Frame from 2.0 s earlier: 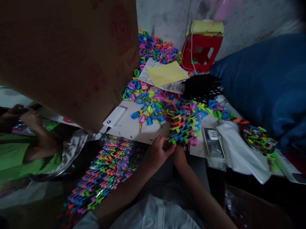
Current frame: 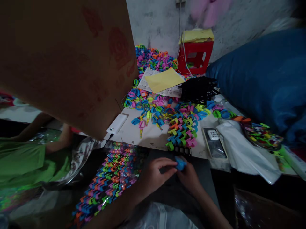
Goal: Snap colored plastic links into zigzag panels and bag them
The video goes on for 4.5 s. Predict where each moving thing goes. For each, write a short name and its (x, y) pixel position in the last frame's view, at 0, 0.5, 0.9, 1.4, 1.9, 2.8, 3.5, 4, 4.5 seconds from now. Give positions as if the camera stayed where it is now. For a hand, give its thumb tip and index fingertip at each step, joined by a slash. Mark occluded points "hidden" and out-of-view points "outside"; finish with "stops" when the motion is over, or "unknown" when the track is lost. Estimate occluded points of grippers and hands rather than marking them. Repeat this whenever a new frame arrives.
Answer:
blue plastic link: (180, 164) (187, 158) (180, 154) (178, 146) hidden hidden hidden hidden hidden
pink plastic link: hidden hidden hidden hidden hidden (148, 124) (150, 150) (207, 175) (191, 158)
blue plastic link: hidden hidden hidden hidden hidden (152, 127) (164, 136) (169, 164) (147, 157)
left hand: (175, 168)/(177, 164) (176, 158)/(176, 144) (182, 163)/(176, 148) (182, 152)/(176, 137) (164, 126)/(166, 119) (149, 126)/(147, 123) (150, 154)/(148, 151) (155, 168)/(151, 171) (151, 170)/(154, 168)
right hand: (175, 165)/(173, 163) (178, 157)/(176, 154) (178, 157)/(172, 155) (177, 153)/(171, 148) (179, 169)/(176, 164) (172, 174)/(168, 175) (175, 166)/(170, 155) (185, 165)/(189, 169) (181, 155)/(180, 156)

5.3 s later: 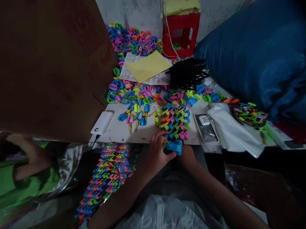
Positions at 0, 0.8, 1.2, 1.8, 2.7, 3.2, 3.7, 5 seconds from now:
blue plastic link: (175, 147) (180, 169) (200, 148) (190, 151) (180, 146) (176, 142) (176, 142) hidden
yellow plastic link: hidden hidden hidden hidden (135, 110) (135, 110) (136, 104) (186, 145)
left hand: (175, 150)/(169, 143) (173, 173)/(171, 166) (175, 162)/(179, 149) (179, 152)/(180, 138) (174, 141)/(170, 131) (137, 123)/(134, 120) (135, 116)/(132, 116) (187, 153)/(179, 139)
right hand: (176, 149)/(174, 150) (175, 173)/(176, 151) (185, 149)/(182, 150) (179, 147)/(177, 145) (176, 147)/(174, 147) (185, 155)/(183, 152) (182, 161)/(179, 157) (180, 145)/(176, 145)

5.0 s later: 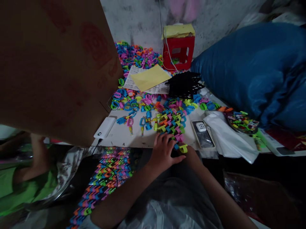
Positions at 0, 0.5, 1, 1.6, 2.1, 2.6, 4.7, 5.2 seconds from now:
yellow plastic link: (183, 149) (181, 143) (179, 144) (179, 144) (179, 144) hidden hidden hidden
clear plastic bag: hidden hidden (223, 131) (228, 130) (247, 122) (209, 101) (176, 163) (158, 200)
left hand: (184, 156)/(177, 143) (183, 147)/(177, 137) (165, 147)/(167, 138) (149, 143)/(152, 135) unknown
right hand: (179, 149)/(175, 149) (178, 148)/(174, 149) (224, 133)/(225, 129) (234, 122)/(234, 122) (245, 102)/(248, 104) (217, 114)/(215, 112) unknown

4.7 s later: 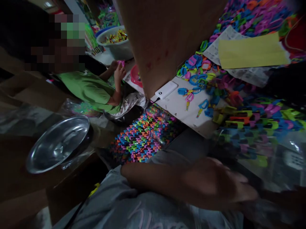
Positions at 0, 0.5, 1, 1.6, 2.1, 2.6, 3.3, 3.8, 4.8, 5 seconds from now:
multicolored zigzag link panel: (253, 132) (253, 132) (253, 132) (253, 132) (253, 132) (253, 132) (255, 137) (242, 136) (227, 173) (240, 177)
clear plastic bag: (270, 175) (254, 198) (288, 196) outside (277, 113) outside (273, 105) (257, 109) (230, 153) (235, 156)
left hand: (246, 210)/(239, 201) (266, 190)/(237, 188) outside unknown

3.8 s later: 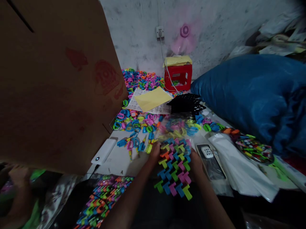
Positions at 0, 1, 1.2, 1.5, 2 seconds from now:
multicolored zigzag link panel: (175, 167) (186, 221) (185, 225) (186, 220) (185, 212)
clear plastic bag: (176, 135) (185, 183) (185, 188) (187, 189) (184, 188)
right hand: (186, 155)/(185, 152) (197, 170)/(192, 162) unknown

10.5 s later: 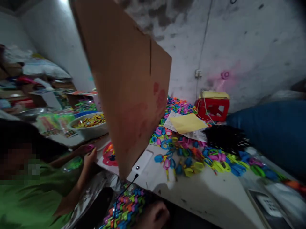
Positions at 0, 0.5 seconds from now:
left hand: (170, 208)/(170, 214) (176, 183)/(171, 166)

